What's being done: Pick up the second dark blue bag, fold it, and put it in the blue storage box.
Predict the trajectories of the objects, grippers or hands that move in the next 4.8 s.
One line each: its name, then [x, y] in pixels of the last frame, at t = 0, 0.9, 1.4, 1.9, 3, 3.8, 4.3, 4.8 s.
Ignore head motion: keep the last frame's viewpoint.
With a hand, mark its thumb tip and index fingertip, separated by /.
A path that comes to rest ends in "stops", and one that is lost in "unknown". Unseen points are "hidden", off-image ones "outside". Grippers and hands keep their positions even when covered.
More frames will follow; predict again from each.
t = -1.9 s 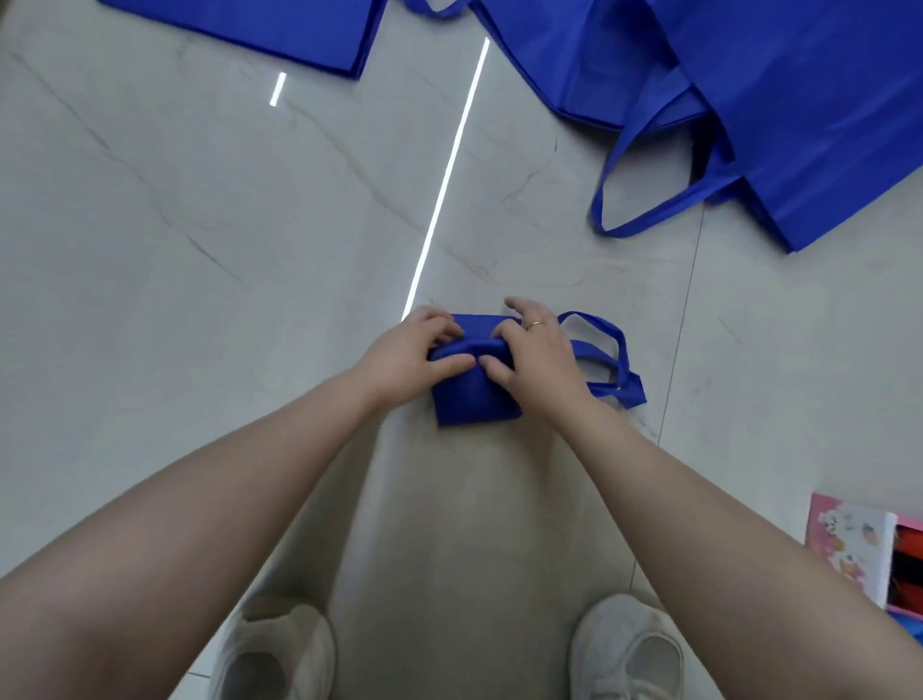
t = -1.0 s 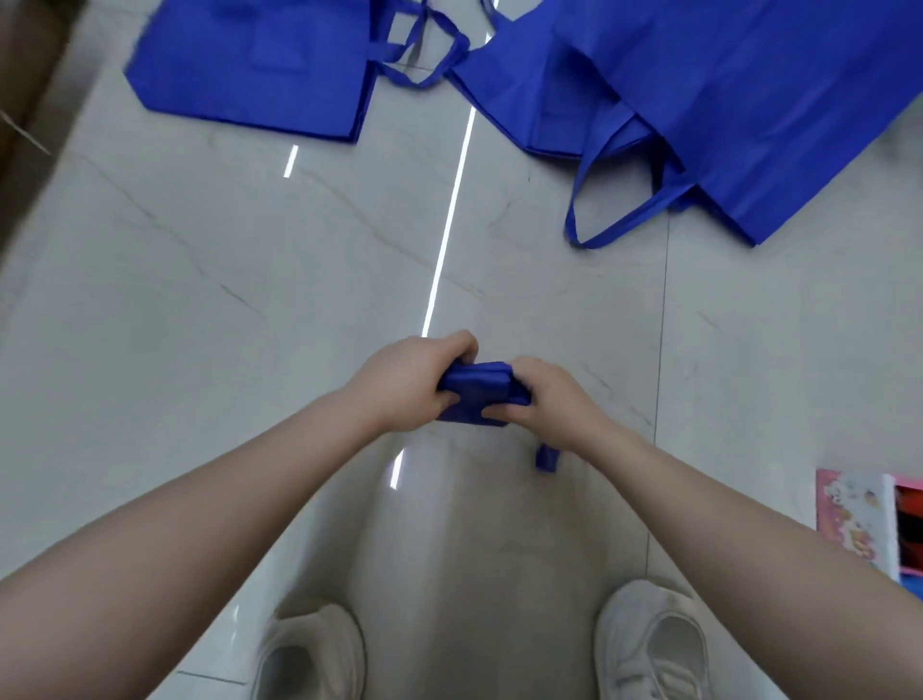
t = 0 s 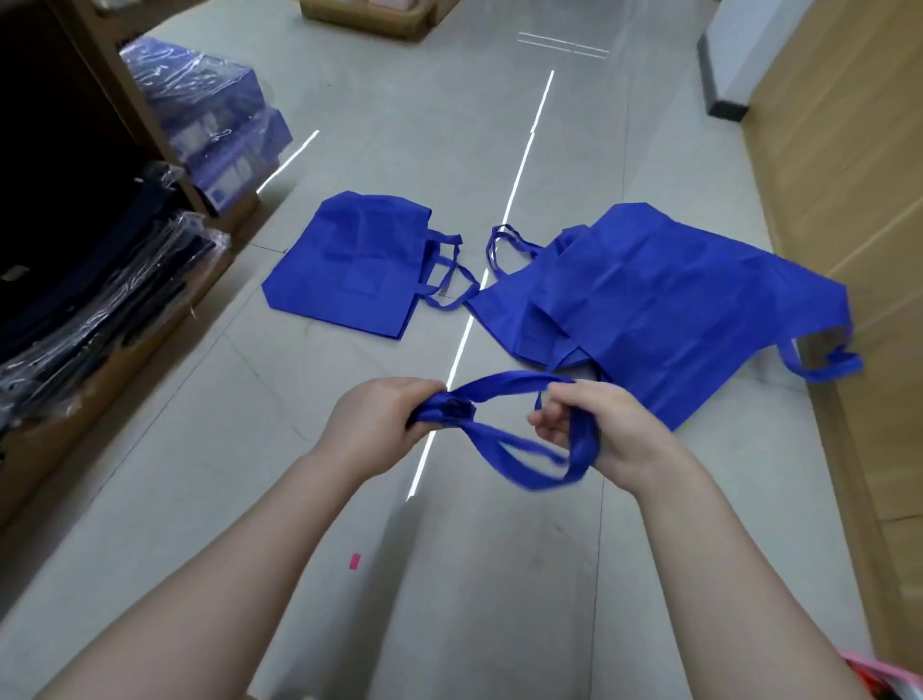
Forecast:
dark blue fabric tote bag: [444, 411] [504, 394] [539, 431] [551, 393] [592, 386] outside outside outside
left hand: [448, 411]/[444, 400] [482, 362]/[506, 349] [542, 444]/[550, 383] [529, 405]/[539, 355] [576, 405]/[580, 380] outside outside outside
right hand: [545, 386]/[550, 395] [496, 391]/[537, 331] [545, 418]/[541, 384] [559, 407]/[588, 369] [611, 379]/[619, 363] outside outside outside

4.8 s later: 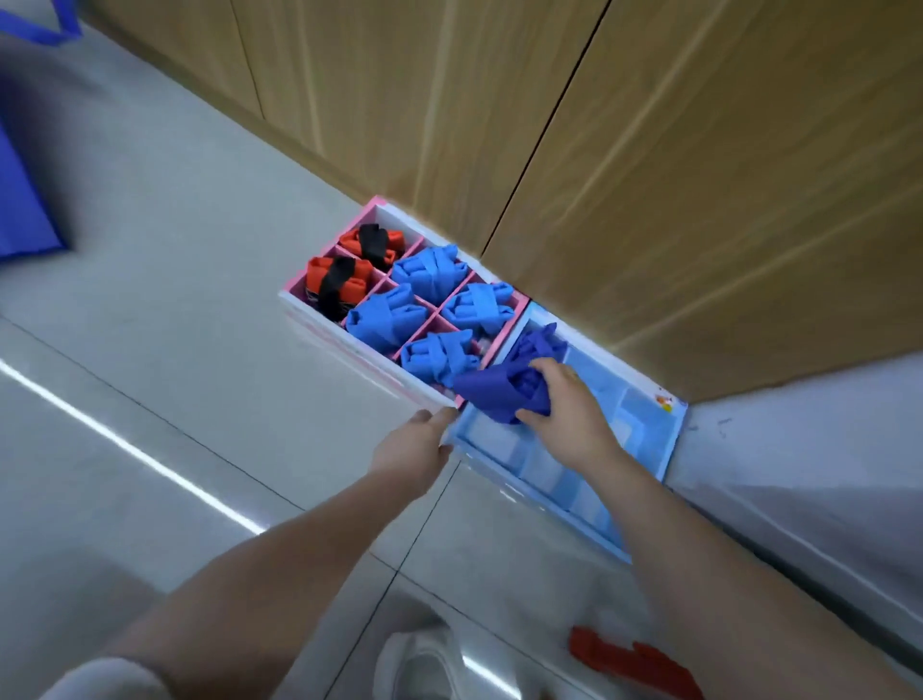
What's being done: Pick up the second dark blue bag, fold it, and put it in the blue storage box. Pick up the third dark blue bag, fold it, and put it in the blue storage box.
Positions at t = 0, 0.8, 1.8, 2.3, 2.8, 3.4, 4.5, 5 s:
dark blue fabric tote bag: [503, 390] [484, 425] hidden hidden hidden hidden hidden hidden
dark blue fabric tote bag: [20, 209] [20, 209] [20, 209] outside outside outside [29, 462] [36, 366]
left hand: [450, 438]/[455, 406] [464, 433]/[457, 424] outside outside outside unknown
right hand: [521, 413]/[523, 372] [518, 453]/[497, 400] outside [13, 215]/[52, 205] outside unknown

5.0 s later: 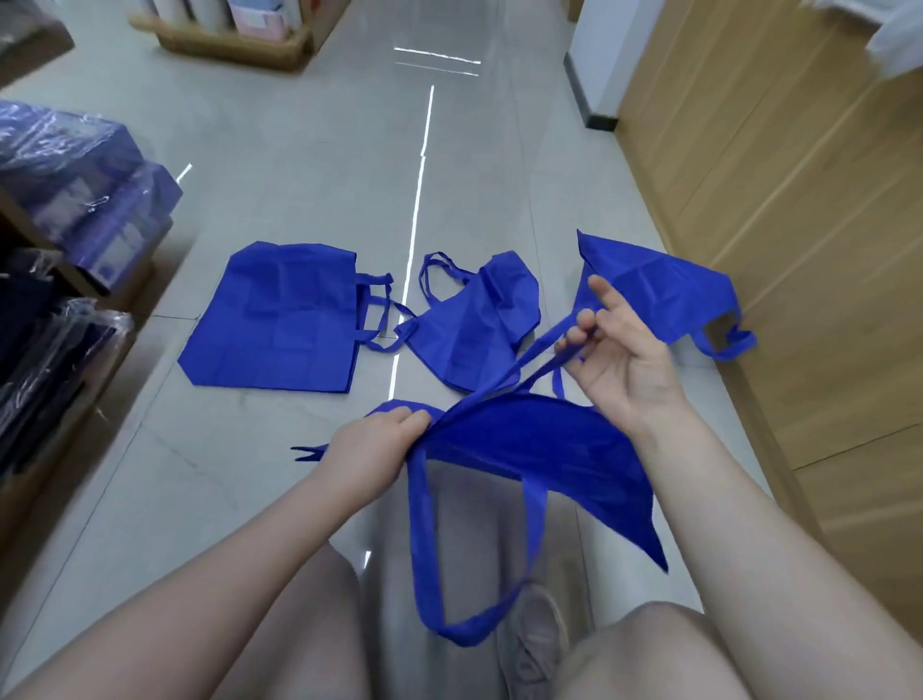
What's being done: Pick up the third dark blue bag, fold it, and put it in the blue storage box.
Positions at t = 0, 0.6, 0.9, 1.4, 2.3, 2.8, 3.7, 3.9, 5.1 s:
dark blue fabric tote bag: [526, 447] [468, 445] [461, 447] [454, 510] [529, 434] [505, 503] [483, 493] [493, 464] [483, 470]
left hand: [397, 435]/[422, 422] [410, 441]/[452, 441] [406, 418]/[426, 418] [452, 540]/[444, 492] [572, 420]/[569, 389] [404, 465]/[420, 451] [453, 513]/[439, 514] [493, 482]/[486, 476] [440, 532]/[435, 479]
right hand: [582, 313]/[583, 285] [557, 416]/[591, 362] [557, 383]/[556, 367] [516, 480]/[520, 480] [580, 434]/[573, 407] [549, 451]/[534, 440] [584, 528]/[563, 510] [565, 493]/[560, 501] [435, 505]/[430, 463]

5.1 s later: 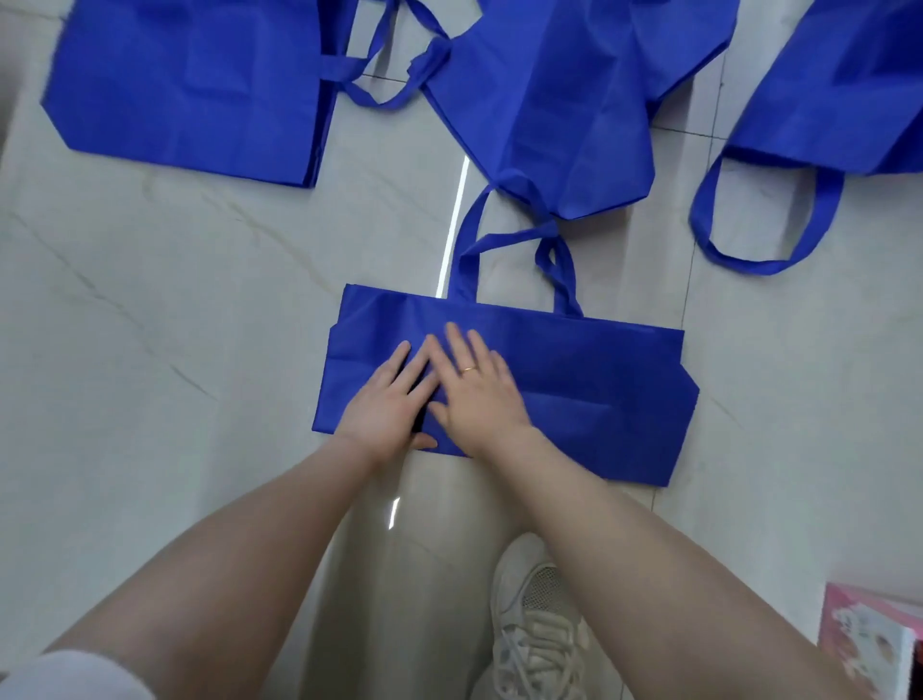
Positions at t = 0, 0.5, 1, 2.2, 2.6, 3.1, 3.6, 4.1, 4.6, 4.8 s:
dark blue fabric tote bag: [505, 387] [497, 383] [498, 389] [494, 360] [501, 362] [504, 361] [508, 363] [493, 345] [483, 325] [481, 321]
left hand: [439, 432]/[442, 354] [431, 437]/[425, 341] [412, 446]/[423, 347] [390, 329]/[401, 304] [491, 383]/[464, 321] [503, 381]/[484, 305] [505, 379]/[485, 304] [540, 400]/[519, 334] [485, 392]/[515, 340] [505, 352]/[504, 342]
right hand: [432, 399]/[434, 332] [571, 397]/[613, 351] [482, 465]/[495, 375] [531, 348]/[555, 365] [559, 370]/[578, 360] [543, 409]/[531, 371] [594, 439]/[614, 389] [593, 420]/[613, 400] [539, 430]/[535, 428] [529, 386]/[556, 423]

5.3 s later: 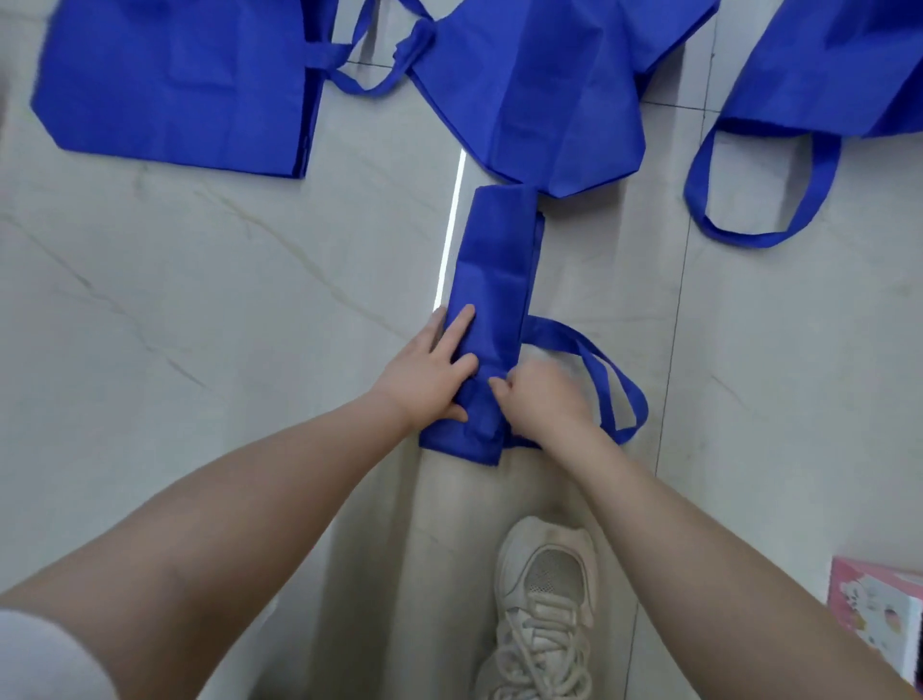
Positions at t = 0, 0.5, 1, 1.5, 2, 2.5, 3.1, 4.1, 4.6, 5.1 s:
dark blue fabric tote bag: [487, 332] [489, 329] [471, 356] [472, 366] [460, 385] [467, 386] [477, 347] [435, 379] [186, 452] outside
left hand: [471, 408]/[466, 357] [472, 413]/[478, 289] [444, 419]/[472, 314] [465, 417]/[464, 308] [443, 417]/[453, 331] [444, 393]/[464, 346] [476, 352]/[466, 325] [452, 419]/[464, 306] [180, 540]/[161, 348] [155, 439]/[116, 205]
right hand: [495, 371]/[511, 398] [508, 268]/[515, 255] [506, 264]/[526, 235] [491, 277]/[484, 245] [477, 382]/[470, 356] [470, 500]/[459, 439] [506, 324]/[509, 332] [470, 381]/[513, 344] [340, 594]/[374, 544] unknown

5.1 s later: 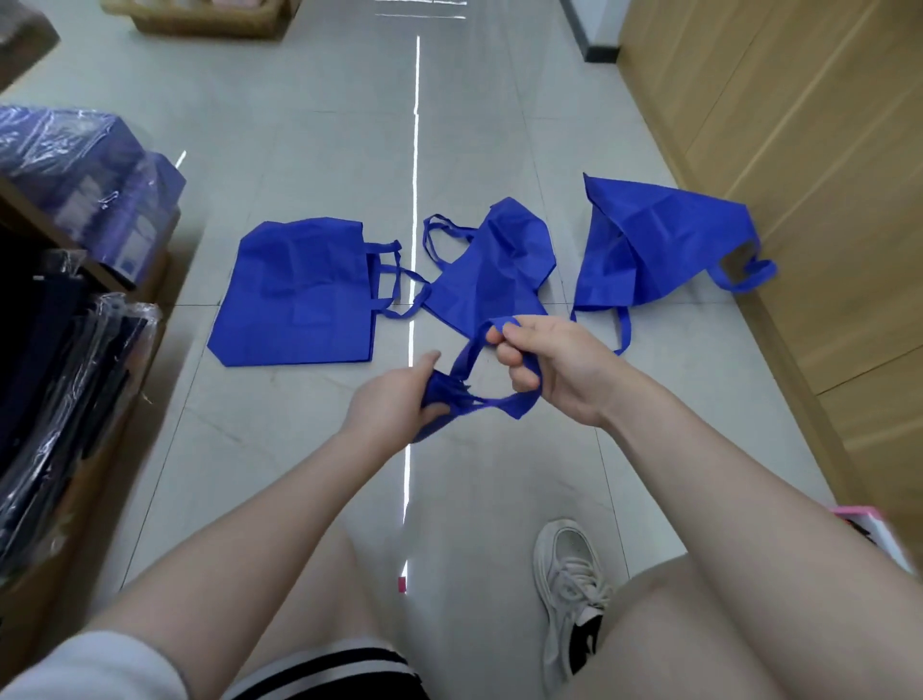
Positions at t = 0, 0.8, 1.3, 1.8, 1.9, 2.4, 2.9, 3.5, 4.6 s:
dark blue fabric tote bag: [444, 398] [468, 416] [461, 416] [477, 406] [482, 410] [473, 392] [459, 395] [438, 377] [419, 395]
left hand: [448, 391]/[436, 340] [459, 385]/[455, 360] [444, 372]/[437, 356] [478, 422]/[472, 374] [484, 429]/[471, 379] [456, 411]/[452, 384] [420, 405]/[424, 391] [427, 395]/[400, 366] [402, 409]/[387, 359]
right hand: [498, 325]/[489, 343] [489, 408]/[487, 352] [464, 410]/[471, 376] [470, 384]/[453, 355] [472, 392]/[457, 360] [492, 363]/[496, 365] [517, 375]/[470, 383] [483, 356]/[466, 350] [473, 339]/[474, 372]

